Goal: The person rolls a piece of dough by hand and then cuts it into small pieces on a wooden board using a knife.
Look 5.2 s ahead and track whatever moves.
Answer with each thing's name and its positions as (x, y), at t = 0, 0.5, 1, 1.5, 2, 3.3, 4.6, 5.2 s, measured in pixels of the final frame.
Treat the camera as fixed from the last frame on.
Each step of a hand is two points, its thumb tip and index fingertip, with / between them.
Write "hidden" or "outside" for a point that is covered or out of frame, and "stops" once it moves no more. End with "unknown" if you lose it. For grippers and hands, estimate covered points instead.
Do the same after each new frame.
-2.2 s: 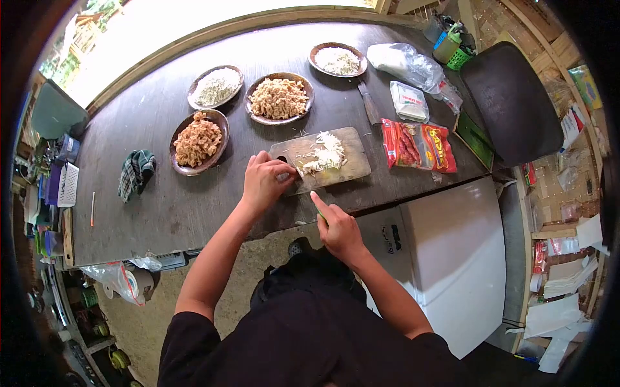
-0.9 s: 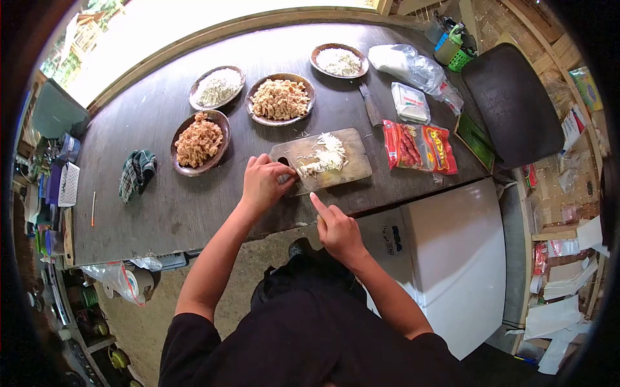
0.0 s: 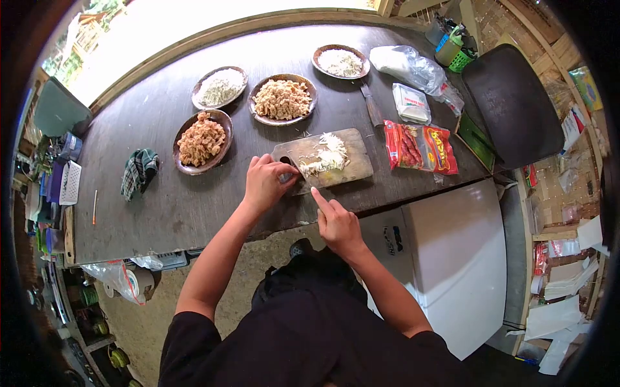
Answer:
green-handled knife: (310, 184) (309, 187) (310, 188) (321, 182) (339, 175) (320, 189) stops
right hand: (321, 213)/(315, 189) (322, 216)/(316, 191) (321, 218)/(315, 193) (332, 211)/(327, 184) (346, 203)/(347, 176) (331, 220)/(326, 195) stops

